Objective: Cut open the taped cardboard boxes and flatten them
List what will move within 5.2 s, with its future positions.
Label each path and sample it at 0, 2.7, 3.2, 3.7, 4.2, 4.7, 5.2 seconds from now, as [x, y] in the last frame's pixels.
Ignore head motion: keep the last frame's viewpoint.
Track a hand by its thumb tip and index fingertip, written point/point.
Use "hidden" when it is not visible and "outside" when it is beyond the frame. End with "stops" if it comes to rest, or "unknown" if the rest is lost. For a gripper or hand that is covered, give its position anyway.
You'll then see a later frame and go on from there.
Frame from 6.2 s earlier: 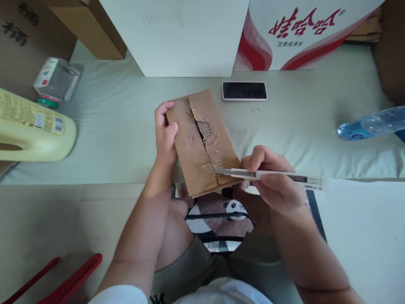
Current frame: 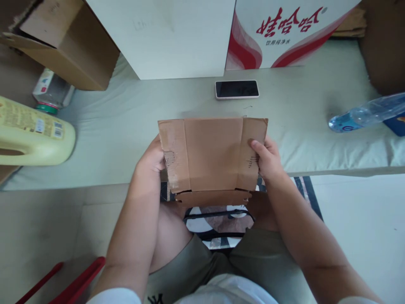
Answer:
cardboard box with notched end flaps: [68, 46] [68, 46] [68, 46] [67, 51] [144, 112] [168, 133] [177, 144]
left hand: [182, 135]/[179, 138] [165, 120]/[171, 126] [126, 124]/[124, 136] [119, 126]/[112, 136] [70, 151]/[71, 156] unknown
right hand: [250, 141]/[248, 141] [319, 58]/[311, 60] [138, 93]/[137, 97] [76, 81]/[53, 73] [175, 127]/[162, 137] [223, 164]/[207, 173] [241, 182]/[230, 193]

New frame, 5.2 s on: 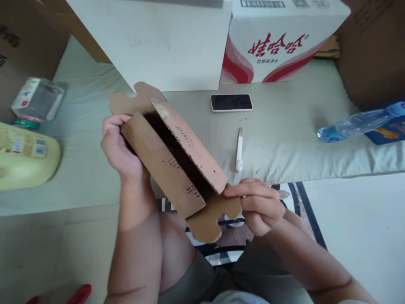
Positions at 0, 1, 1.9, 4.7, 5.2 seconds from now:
cardboard box with notched end flaps: [176, 160] [193, 155] [193, 155] [209, 128] [200, 142]
left hand: [107, 132]/[129, 127] [141, 127]/[140, 128] [145, 126]/[148, 128] [188, 151]/[185, 180] [158, 132]/[158, 123]

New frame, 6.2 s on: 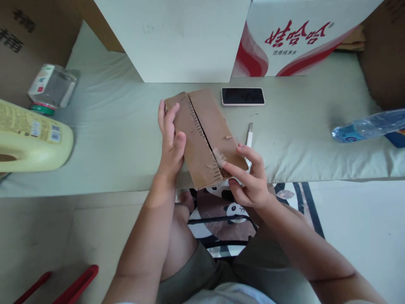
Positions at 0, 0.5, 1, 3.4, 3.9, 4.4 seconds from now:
left hand: [179, 140]/[177, 106] [190, 139]/[181, 111] [189, 137]/[182, 114] [192, 137]/[188, 117] stops
right hand: [233, 178]/[222, 165] [232, 179]/[229, 160] [229, 179]/[222, 163] unknown

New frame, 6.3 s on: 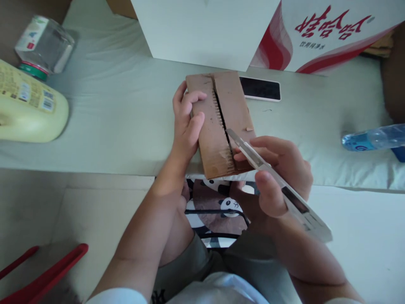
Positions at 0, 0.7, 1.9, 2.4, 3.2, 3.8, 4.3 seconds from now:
white utility knife: hidden [277, 193] [274, 192] [277, 190] [275, 193] [291, 192] [306, 179]

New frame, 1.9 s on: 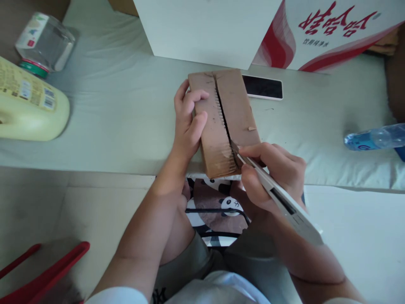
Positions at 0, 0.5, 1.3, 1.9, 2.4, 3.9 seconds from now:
white utility knife: [276, 192] [280, 189] [278, 193] [295, 191] [311, 178] [264, 158]
right hand: [247, 167]/[241, 165] [251, 168]/[247, 163] [248, 169]/[249, 168] [253, 168]/[256, 166] [277, 160]/[274, 160] [247, 154]/[245, 145]

